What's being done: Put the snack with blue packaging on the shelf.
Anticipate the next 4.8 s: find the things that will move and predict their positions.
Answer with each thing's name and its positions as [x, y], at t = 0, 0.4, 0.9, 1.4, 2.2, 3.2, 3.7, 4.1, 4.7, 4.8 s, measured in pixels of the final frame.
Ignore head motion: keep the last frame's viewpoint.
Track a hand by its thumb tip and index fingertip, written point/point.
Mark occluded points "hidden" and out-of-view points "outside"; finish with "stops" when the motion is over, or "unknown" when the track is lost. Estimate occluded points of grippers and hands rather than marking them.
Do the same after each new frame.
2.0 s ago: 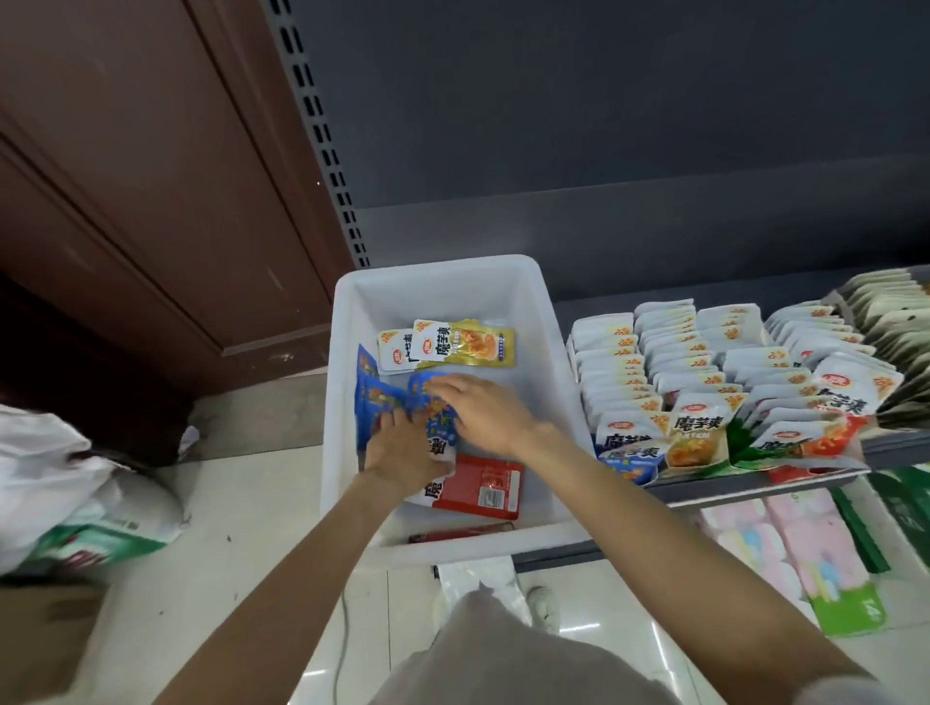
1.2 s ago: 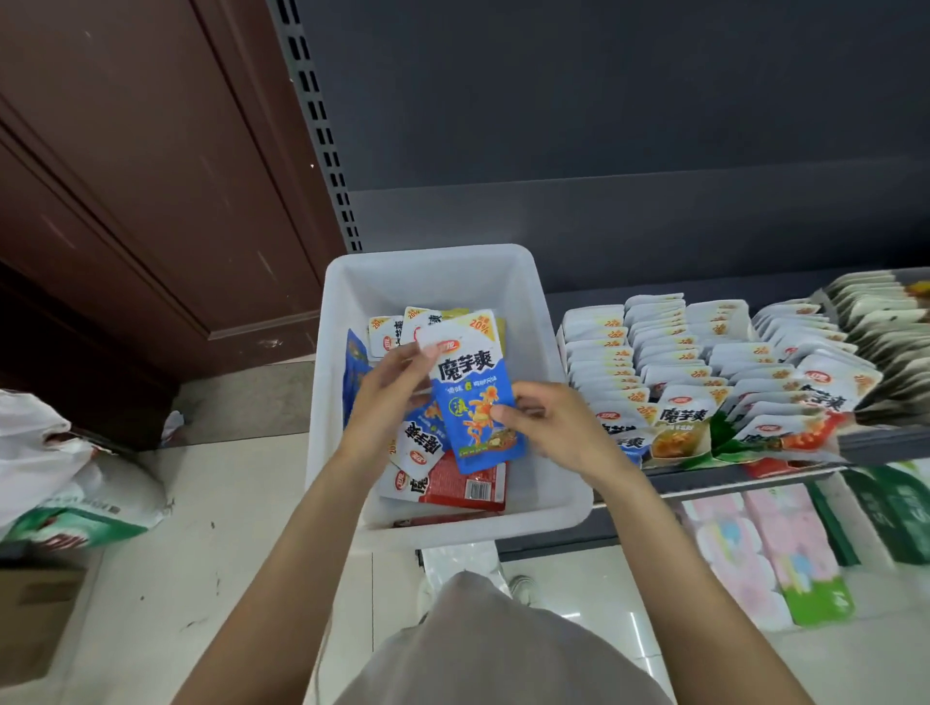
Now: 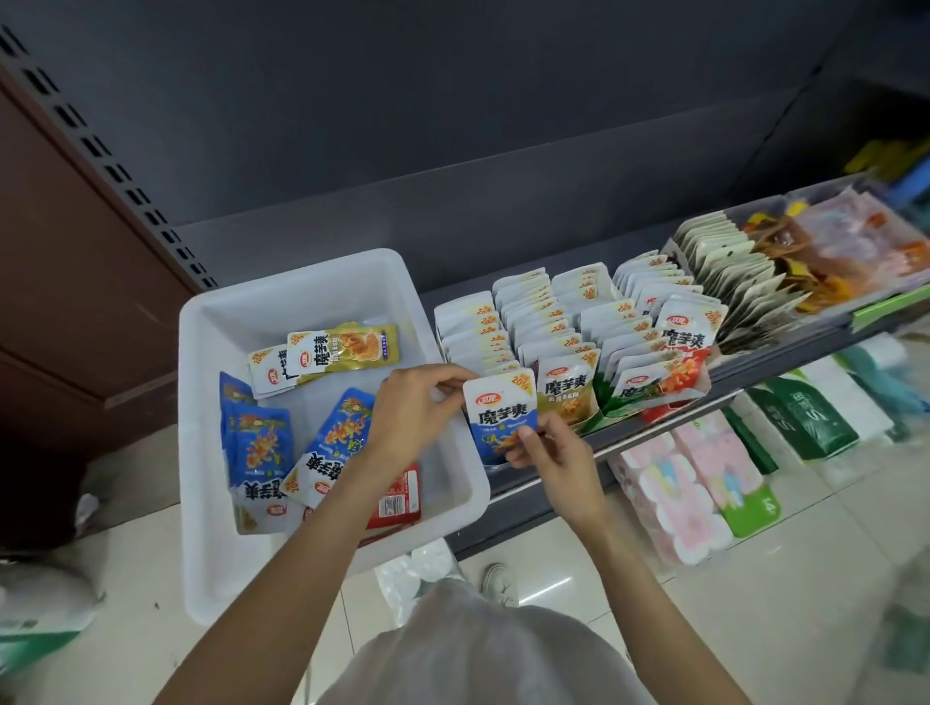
blue snack packet: [331, 448] [331, 448] [331, 448] [340, 422] [515, 415] [515, 423] [508, 429] [505, 420] stops
blue snack packet: [263, 465] [263, 465] [263, 465] [263, 465] [263, 465] [263, 465] [263, 465] [263, 465] [302, 452] [290, 411]
left hand: [466, 390]/[475, 376] [470, 389]/[478, 379] [288, 444]/[274, 419] [332, 428]/[291, 383] [494, 399]/[488, 396] [477, 391]/[477, 383] [466, 397]/[471, 387] [235, 447]/[218, 427] [247, 440]/[236, 415] [236, 416]/[220, 391]
right hand: [522, 430]/[522, 437] [522, 432]/[532, 432] [338, 420]/[326, 410] [345, 411]/[340, 398] [540, 403]/[526, 411] [522, 422]/[529, 419] [509, 421]/[527, 411] [319, 410]/[305, 385] [321, 418]/[330, 408] [347, 384]/[354, 379]

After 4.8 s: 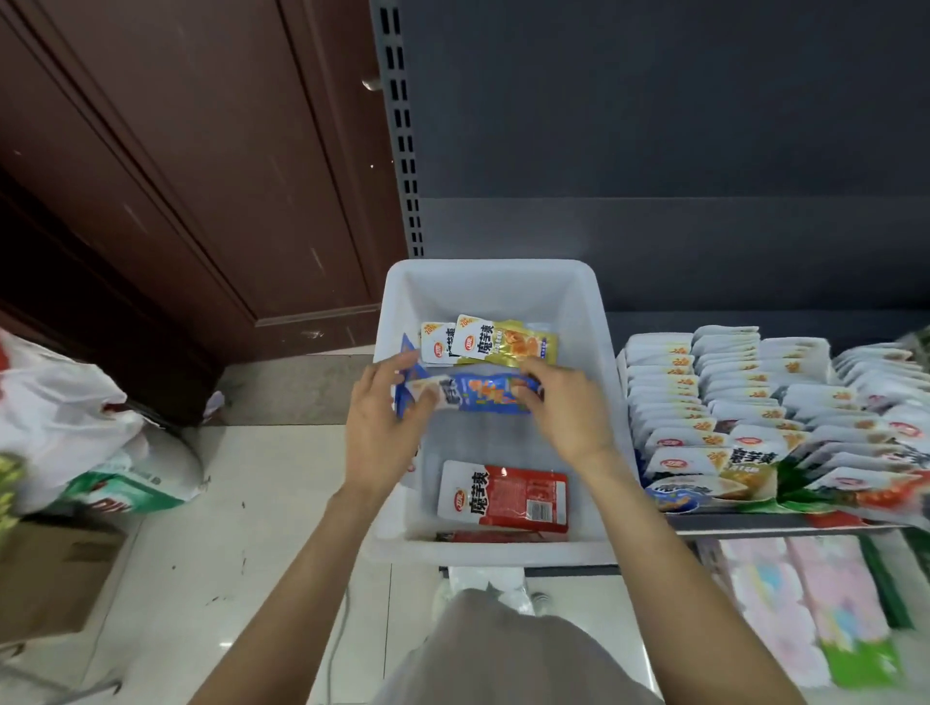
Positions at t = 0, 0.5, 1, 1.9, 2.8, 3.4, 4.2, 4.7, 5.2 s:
blue snack packet: [468, 391] [617, 391] [815, 518] [670, 476] [684, 478] [684, 478] [684, 478] [684, 478] hidden
blue snack packet: hidden [422, 423] [422, 423] [422, 423] [413, 393] [569, 368] [773, 487] [709, 489] [670, 474]
left hand: [429, 380]/[420, 354] [592, 389]/[593, 382] [683, 480]/[680, 448] [650, 438]/[652, 430] [445, 440]/[425, 388] [519, 370]/[529, 362] [759, 493]/[749, 460] [669, 458]/[674, 440] [649, 439]/[662, 434]
right hand: [518, 381]/[524, 378] [636, 428]/[638, 407] [823, 515]/[816, 518] [671, 481]/[678, 470] [416, 424]/[408, 362] [593, 407]/[618, 374] [751, 498]/[761, 475] [705, 490]/[718, 479] [674, 484]/[686, 462]

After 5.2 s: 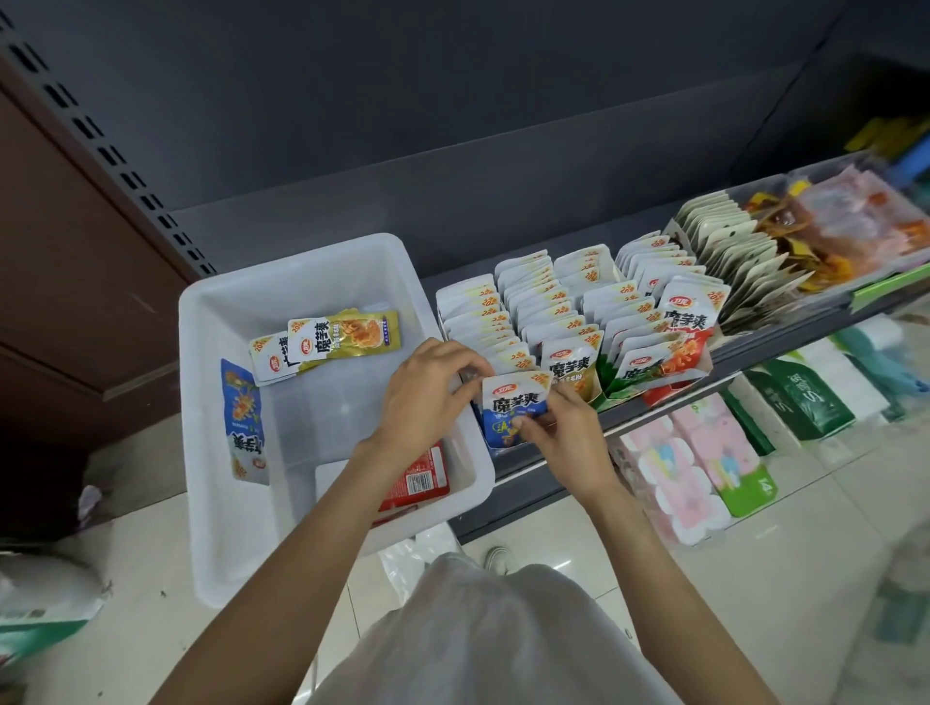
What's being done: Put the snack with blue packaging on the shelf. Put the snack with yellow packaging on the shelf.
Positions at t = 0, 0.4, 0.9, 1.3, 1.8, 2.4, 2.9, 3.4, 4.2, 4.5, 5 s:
blue snack packet: [244, 422] [244, 422] [244, 422] [235, 420] [275, 380] [676, 371] [548, 392] [516, 409] [512, 422] stops
yellow snack packet: [343, 336] [343, 336] [343, 336] [343, 336] [343, 336] [343, 336] [343, 336] [343, 336] [343, 336] [343, 336] [339, 359]
left hand: [478, 382]/[487, 374] [485, 371]/[487, 370] [235, 410]/[228, 389] [220, 443]/[197, 407] [262, 387]/[195, 327] [500, 397]/[491, 375] [504, 385]/[504, 374] [491, 380]/[499, 361] [372, 349]/[379, 339] [290, 379]/[272, 339] [313, 377]/[296, 353]
right hand: [517, 414]/[525, 391] [514, 423]/[528, 402] [378, 368]/[376, 362] [274, 410]/[227, 406] [314, 385]/[323, 377] [649, 388]/[652, 378] [540, 403]/[538, 388] [519, 427]/[526, 398] [549, 359]/[552, 351] [314, 352]/[304, 330] [353, 371]/[359, 352]

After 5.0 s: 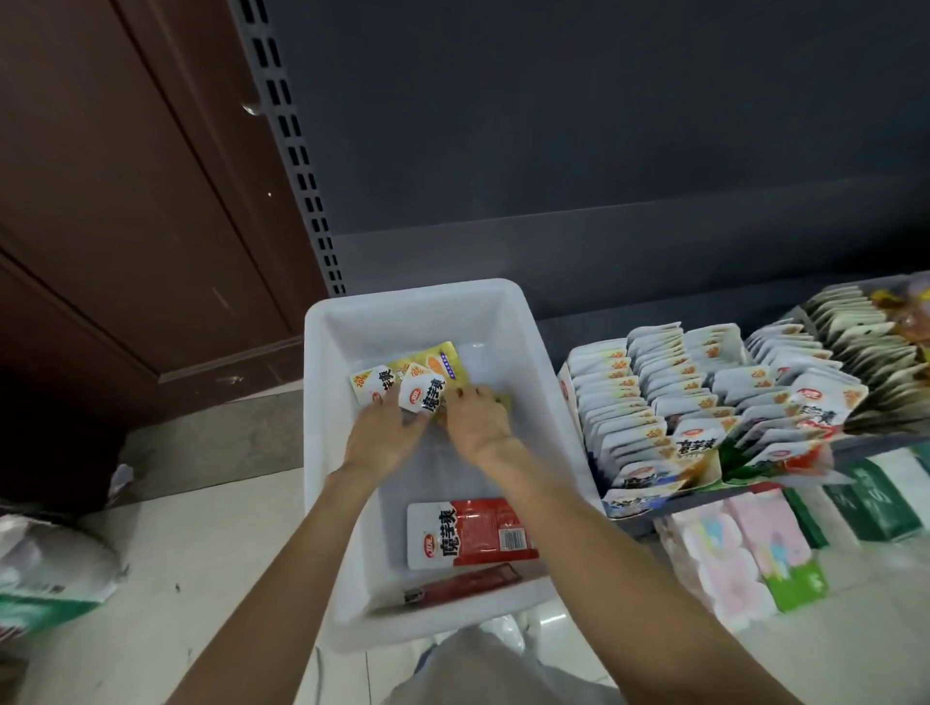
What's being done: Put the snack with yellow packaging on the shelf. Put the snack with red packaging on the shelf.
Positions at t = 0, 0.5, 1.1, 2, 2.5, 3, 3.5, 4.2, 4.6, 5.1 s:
yellow snack packet: [443, 394] [462, 402] [819, 429] [692, 460] [700, 458] stops
red snack packet: [471, 532] [471, 532] [471, 532] [471, 532] [471, 532] [455, 495] [469, 447] outside [872, 421] [818, 436]
left hand: [419, 409]/[400, 380] [438, 400]/[428, 366] [733, 454]/[747, 422] [715, 434]/[705, 418] [449, 510]/[453, 470] [444, 507]/[444, 451] [499, 439]/[479, 401] outside [875, 406]/[858, 360] [816, 399]/[804, 394]
right hand: [452, 407]/[456, 387] [470, 392]/[462, 390] outside/[926, 445] [714, 451]/[714, 445] [516, 524]/[491, 500] [464, 506]/[463, 465] [456, 504]/[469, 416] outside outside/[925, 369] [853, 421]/[852, 409]

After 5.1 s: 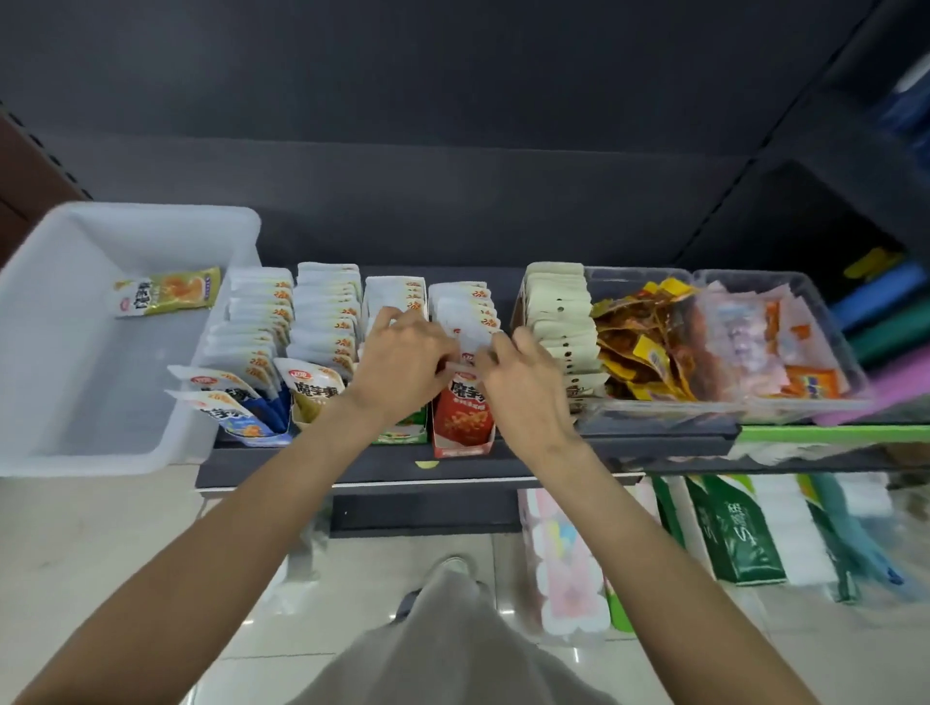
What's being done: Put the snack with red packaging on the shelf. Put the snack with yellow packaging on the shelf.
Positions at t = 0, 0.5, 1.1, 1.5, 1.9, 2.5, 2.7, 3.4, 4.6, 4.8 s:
yellow snack packet: [167, 292] [167, 292] [167, 292] [153, 291] [170, 305] [39, 296] [144, 363] [279, 389] [202, 387] [202, 387]
left hand: [452, 360]/[450, 355] [344, 361]/[356, 355] [69, 286]/[83, 270] [124, 314]/[132, 287] [149, 317]/[151, 305] [60, 317]/[53, 292] [170, 386]/[175, 361] [303, 349]/[305, 343] [52, 298]/[52, 276] [115, 329]/[97, 299]
right hand: [503, 394]/[495, 379] [465, 358]/[467, 346] [120, 272]/[125, 264] [167, 295]/[166, 271] [189, 300]/[201, 284] [12, 286]/[100, 226] [133, 342]/[170, 263] [308, 378]/[307, 372] [72, 263]/[69, 254] [129, 299]/[153, 286]

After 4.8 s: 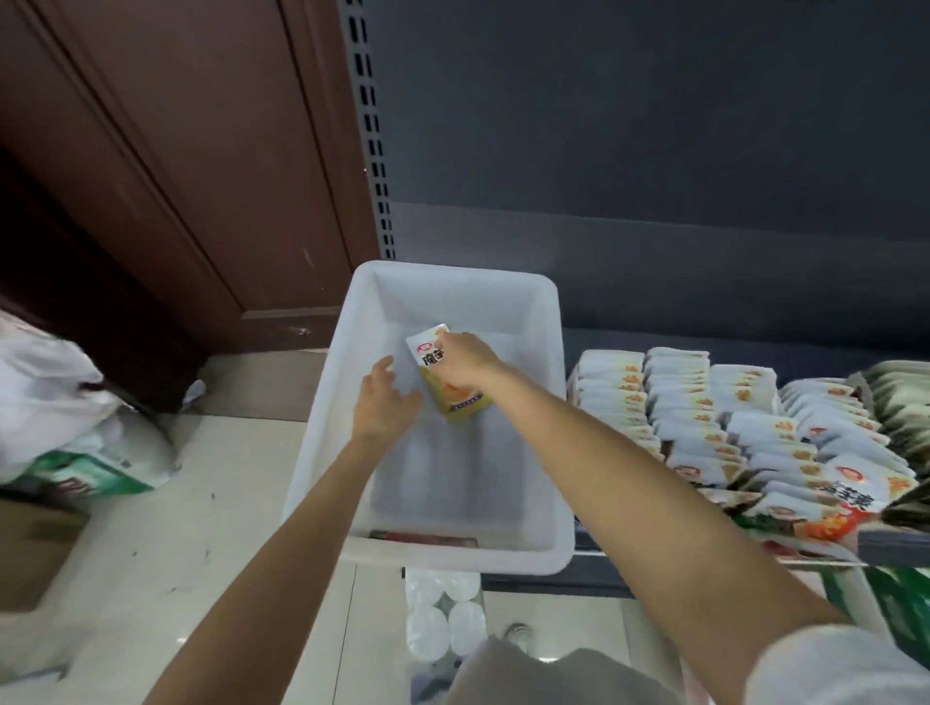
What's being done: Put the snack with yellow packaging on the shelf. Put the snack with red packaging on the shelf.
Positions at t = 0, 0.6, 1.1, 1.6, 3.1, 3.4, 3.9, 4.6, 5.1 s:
yellow snack packet: [449, 372] [443, 348] [703, 488] [798, 542] [696, 509] [696, 509] [696, 509] hidden hidden
red snack packet: [423, 538] [423, 538] [423, 538] [423, 538] [423, 538] [427, 539] [423, 442] [820, 600] [903, 538]
left hand: [415, 394]/[388, 360] [437, 370]/[435, 358] [646, 482]/[656, 459] [696, 503]/[717, 481] [427, 530]/[442, 496] [412, 538]/[437, 513] [406, 401]/[390, 353] [734, 563]/[752, 544] [822, 544]/[845, 485]
right hand: [433, 365]/[440, 349] [456, 349]/[456, 339] [750, 490]/[760, 452] [875, 574]/[879, 553] [443, 532]/[436, 491] [438, 533]/[448, 510] [454, 448]/[449, 444] [833, 607]/[832, 589] outside/[917, 500]

